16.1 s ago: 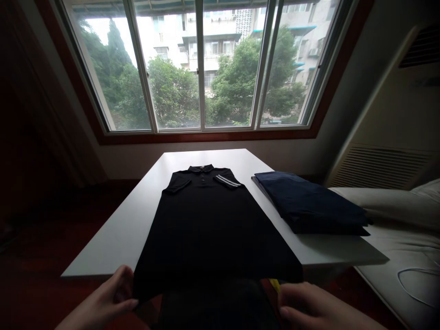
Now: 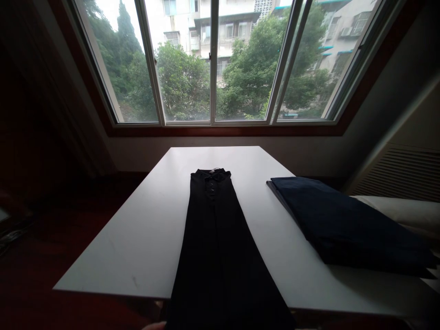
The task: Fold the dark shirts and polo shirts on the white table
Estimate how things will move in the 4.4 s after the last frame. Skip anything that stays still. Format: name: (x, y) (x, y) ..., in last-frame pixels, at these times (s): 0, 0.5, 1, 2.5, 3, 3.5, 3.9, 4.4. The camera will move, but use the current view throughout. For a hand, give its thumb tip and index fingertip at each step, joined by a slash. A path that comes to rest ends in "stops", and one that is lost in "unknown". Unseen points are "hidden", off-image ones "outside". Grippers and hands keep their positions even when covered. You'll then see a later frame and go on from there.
black polo shirt: hidden hidden (219, 274) (217, 228) (218, 230) (229, 197) (278, 130) (349, 220)

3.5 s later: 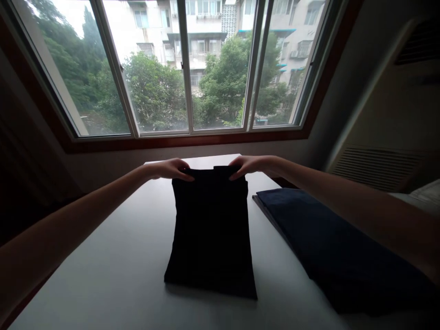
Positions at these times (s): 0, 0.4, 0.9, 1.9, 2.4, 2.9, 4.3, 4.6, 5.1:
black polo shirt: (211, 231) (260, 143) (348, 241) (329, 235) stops
left hand: (194, 181)/(188, 179) (257, 121)/(244, 117) (381, 264)/(367, 247) (322, 214)/(313, 201) (254, 243)/(255, 220) (188, 251)/(190, 231) (187, 253)/(192, 234) unknown
right hand: (231, 180)/(229, 178) (292, 119)/(289, 116) outside/(427, 248) (332, 242)/(327, 224) (352, 263)/(348, 242) (221, 244)/(218, 223) (219, 243)/(216, 228) (221, 243)/(216, 233) (229, 237)/(223, 227)

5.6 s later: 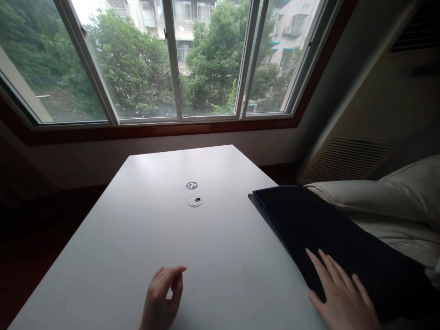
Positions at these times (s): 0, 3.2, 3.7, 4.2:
black polo shirt: (333, 243) (329, 241) (328, 225) (278, 227)
stack of folded navy clothes: (275, 223) (281, 192) hidden hidden
left hand: (179, 277)/(186, 272) (271, 195)/(260, 195) (286, 206)/(267, 191) (234, 197)/(226, 181)

